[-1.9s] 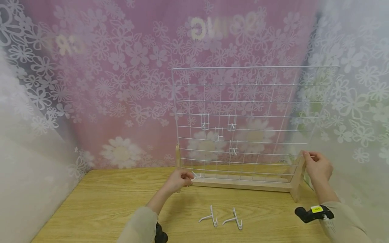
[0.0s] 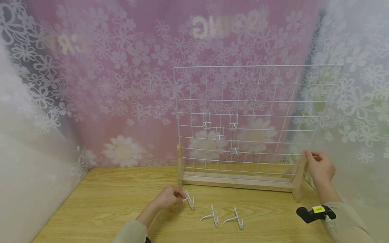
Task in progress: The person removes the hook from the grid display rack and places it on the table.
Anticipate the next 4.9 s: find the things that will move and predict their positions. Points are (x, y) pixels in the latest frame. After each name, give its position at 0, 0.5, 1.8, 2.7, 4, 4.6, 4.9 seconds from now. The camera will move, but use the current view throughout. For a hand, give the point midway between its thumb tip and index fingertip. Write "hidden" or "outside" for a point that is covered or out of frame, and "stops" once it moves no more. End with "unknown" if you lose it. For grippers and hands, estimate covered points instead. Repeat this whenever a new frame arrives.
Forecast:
white metal hook: (189, 199) (189, 204) (191, 210) stops
left hand: (188, 200) (188, 204) (190, 211) (190, 209) (189, 184) (191, 174) (192, 169)

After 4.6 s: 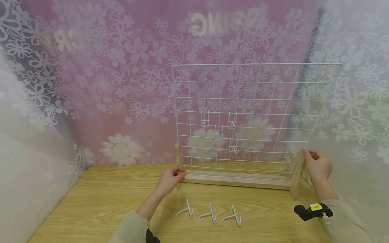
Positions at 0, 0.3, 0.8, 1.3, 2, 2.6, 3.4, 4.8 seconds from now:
left hand: (190, 173) (191, 168) (192, 160) (194, 150) (196, 137) (202, 126) (208, 120) (213, 122)

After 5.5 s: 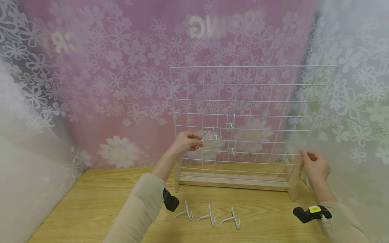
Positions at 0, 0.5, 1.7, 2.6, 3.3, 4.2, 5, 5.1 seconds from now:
white metal hook: (203, 138) (198, 151) (204, 184) (225, 206) (245, 226) (247, 237) stops
left hand: (207, 141) (200, 154) (204, 187) (224, 208) (243, 229) (245, 239) stops

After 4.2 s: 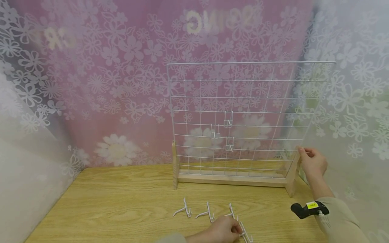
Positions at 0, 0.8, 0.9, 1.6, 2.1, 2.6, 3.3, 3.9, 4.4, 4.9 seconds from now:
left hand: (243, 235) (243, 236) (243, 236) (236, 215) (231, 197) (227, 183) (224, 168) (227, 157) (233, 149) (235, 147)

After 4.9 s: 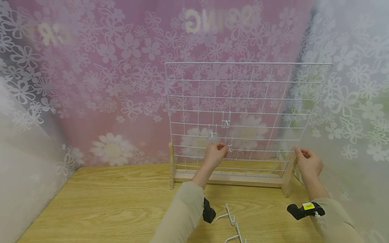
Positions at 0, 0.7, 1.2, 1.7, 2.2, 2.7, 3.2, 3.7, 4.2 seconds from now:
white metal hook: (229, 146) (230, 145) (230, 144) (230, 143) (228, 147) (222, 156) (221, 165) (217, 169) (214, 175)
left hand: (232, 147) (237, 147) (236, 147) (236, 147) (233, 154) (227, 162) (224, 169) (219, 174) (215, 181)

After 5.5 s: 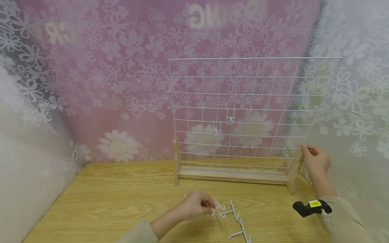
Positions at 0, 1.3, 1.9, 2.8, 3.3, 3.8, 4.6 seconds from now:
white metal hook: (219, 207) (221, 227) (220, 227) (217, 227) stops
left hand: (218, 211) (219, 228) (219, 229) (217, 225) (210, 206) (206, 196) (206, 169)

